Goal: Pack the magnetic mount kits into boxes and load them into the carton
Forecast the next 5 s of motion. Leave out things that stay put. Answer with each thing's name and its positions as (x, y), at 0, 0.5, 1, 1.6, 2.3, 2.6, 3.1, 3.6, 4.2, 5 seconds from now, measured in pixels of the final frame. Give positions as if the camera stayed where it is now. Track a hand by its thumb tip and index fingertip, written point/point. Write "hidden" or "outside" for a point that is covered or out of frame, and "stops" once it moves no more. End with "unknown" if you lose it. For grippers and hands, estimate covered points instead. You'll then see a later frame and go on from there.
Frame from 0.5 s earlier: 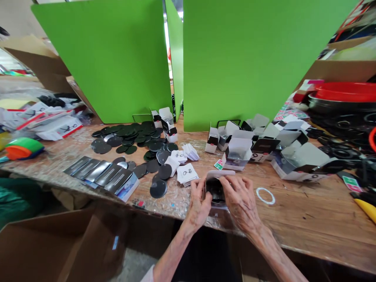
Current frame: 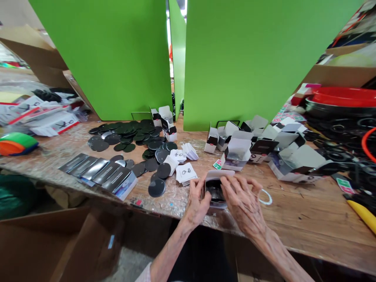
black and white product box: (217, 192) (217, 191) (220, 192) (219, 194) (218, 194) (171, 171) (81, 158) (76, 155) stops
black and white product box: (236, 154) (236, 154) (236, 154) (236, 154) (236, 154) (236, 154) (235, 162) (234, 173) stops
black round disc: (156, 188) (156, 188) (156, 188) (156, 188) (156, 188) (156, 188) (156, 188) (157, 186) (200, 208) (214, 195)
left hand: (208, 192)/(209, 173) (210, 190)/(209, 173) (212, 196)/(211, 182) (213, 201)/(216, 189) (211, 199)/(218, 194) (164, 177)/(164, 168) (73, 154)/(65, 151) (157, 187)/(153, 182) (186, 170)/(182, 164) (185, 167)/(181, 169)
right hand: (228, 186)/(220, 180) (220, 190)/(219, 187) (228, 197)/(227, 181) (228, 204)/(223, 188) (235, 210)/(222, 193) (252, 174)/(250, 167) unknown

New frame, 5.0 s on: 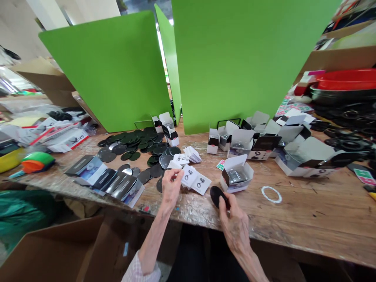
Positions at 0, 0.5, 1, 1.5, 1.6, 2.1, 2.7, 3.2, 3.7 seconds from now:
black and white product box: (237, 175) (237, 175) (237, 175) (237, 175) (237, 172) (236, 187) (238, 181) (235, 182) (231, 187)
black round disc: (219, 197) (227, 194) (265, 192) (254, 195) (264, 185) (234, 182) hidden hidden hidden
white instruction leaflet: (189, 176) (212, 189) (248, 183) (269, 194) (282, 188) hidden hidden hidden hidden
left hand: (186, 172)/(183, 174) (204, 182)/(203, 182) (229, 179)/(223, 170) (240, 187)/(240, 194) (238, 180)/(226, 174) (230, 186)/(232, 175) (230, 183)/(231, 174) (234, 188)/(221, 171) (225, 184)/(223, 171)
right hand: (221, 199)/(219, 196) (221, 192)/(220, 189) (257, 183)/(265, 175) (263, 198)/(261, 197) (271, 189)/(269, 188) (243, 182)/(234, 178) (239, 185)/(225, 178) (249, 184)/(247, 173) (244, 186)/(242, 173)

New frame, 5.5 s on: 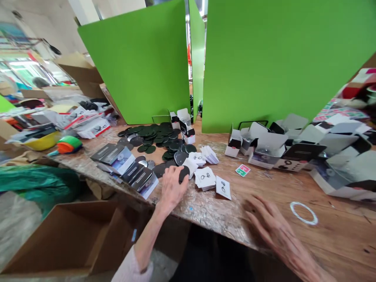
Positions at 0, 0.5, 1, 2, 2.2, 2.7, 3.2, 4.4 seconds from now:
black and white product box: (267, 150) (267, 150) (267, 150) (267, 150) (268, 147) (240, 187) (244, 190) (242, 194)
black round disc: (184, 173) (183, 173) (215, 171) (272, 187) (291, 208) (299, 218) (241, 189) hidden
white instruction leaflet: (223, 187) (219, 184) (251, 165) (294, 187) (311, 206) (320, 210) hidden hidden
left hand: (184, 177)/(183, 170) (185, 173)/(181, 167) (216, 167)/(212, 168) (263, 149)/(257, 148) (260, 146)/(261, 146) (229, 183)/(227, 186) (236, 193)/(230, 180) (235, 194)/(240, 185)
right hand: (250, 214)/(245, 198) (226, 188)/(222, 190) (252, 170)/(250, 170) (294, 185)/(285, 184) (311, 204)/(301, 200) (333, 216)/(318, 217) (251, 187)/(239, 180) (250, 202)/(244, 186)

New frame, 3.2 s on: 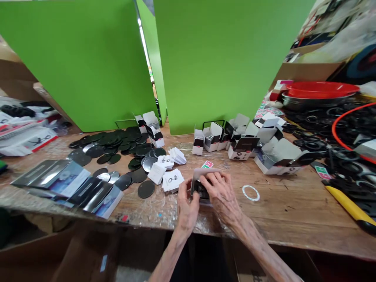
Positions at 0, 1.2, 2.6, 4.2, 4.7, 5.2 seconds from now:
black and white product box: (204, 187) (203, 191) (80, 190) (76, 185) stops
black and white product box: (199, 142) (199, 142) (199, 142) (196, 141) (208, 187) (208, 187)
black round disc: (146, 189) (146, 189) (146, 189) (146, 189) (146, 189) (144, 201)
white instruction leaflet: hidden hidden (167, 185) (227, 205) (215, 220) (202, 236)
left hand: (197, 191)/(192, 180) (196, 192)/(200, 183) (97, 189)/(96, 184) (200, 140)/(195, 136) (184, 192)/(181, 178) (146, 194)/(141, 195)
right hand: (208, 183)/(199, 179) (209, 197)/(203, 184) (221, 228)/(216, 210) (232, 204)/(234, 210) unknown

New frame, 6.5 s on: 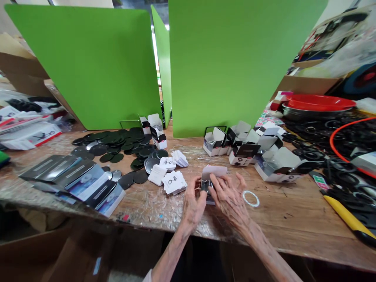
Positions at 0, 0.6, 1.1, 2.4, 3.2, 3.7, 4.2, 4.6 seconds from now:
black and white product box: (36, 168) (36, 168) (36, 168) (36, 168) (46, 173) (61, 161) (59, 156) (59, 156)
black and white product box: (56, 172) (56, 172) (56, 172) (56, 172) (66, 174) (77, 162) (74, 160) (74, 160)
black and white product box: (82, 179) (82, 179) (82, 179) (82, 179) (90, 178) (96, 165) (89, 164) (89, 164)
black and white product box: (211, 185) (213, 189) (212, 191) (157, 201) (107, 186) (112, 170) (107, 169) (107, 169)
black and white product box: (107, 199) (107, 199) (107, 199) (107, 199) (116, 203) (119, 189) (115, 187) (115, 187)
black and white product box: hidden hidden hidden hidden (90, 201) (98, 187) (95, 184) (95, 184)
black and white product box: hidden hidden hidden hidden (69, 196) (81, 183) (78, 179) (78, 179)
black and white product box: hidden hidden hidden hidden (49, 194) (63, 179) stops
white instruction leaflet: hidden hidden hidden hidden (172, 185) (172, 185) (169, 182) (186, 177)
left hand: (204, 192)/(203, 178) (205, 188)/(203, 174) (206, 194)/(209, 185) (37, 220)/(37, 214) (50, 188)/(41, 189) (57, 175)/(54, 177) (86, 199)/(93, 192) (181, 163)/(183, 160)
right hand: (212, 187)/(208, 179) (221, 186)/(225, 171) (220, 197)/(214, 183) (147, 203)/(154, 183) (93, 214)/(115, 192) (108, 193)/(122, 173) (169, 187)/(172, 177) (192, 178)/(189, 177)

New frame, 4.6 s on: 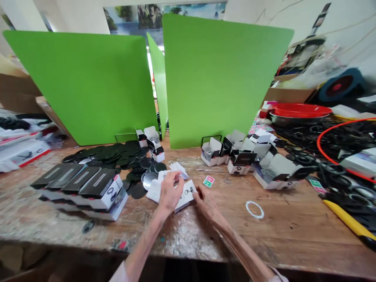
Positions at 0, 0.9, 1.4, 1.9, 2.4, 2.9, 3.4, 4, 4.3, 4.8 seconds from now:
black and white product box: (212, 152) (217, 196) (216, 202) stops
white instruction leaflet: (188, 192) hidden hidden (238, 221) stops
stack of white leaflets: (179, 170) (179, 170) (179, 170) (183, 168) (230, 150) hidden hidden hidden (346, 222) (346, 222)
stack of white leaflets: (167, 178) (167, 178) (167, 178) (167, 178) (167, 178) (167, 178) (171, 174) (196, 151) (263, 184) hidden
left hand: (182, 178)/(184, 174) (202, 184)/(206, 186) (180, 192)/(166, 181) (187, 167)/(178, 161) (234, 149)/(222, 140) (172, 180)/(169, 178) (180, 182)/(175, 169) (202, 159)/(195, 144) (170, 184)/(166, 181) unknown

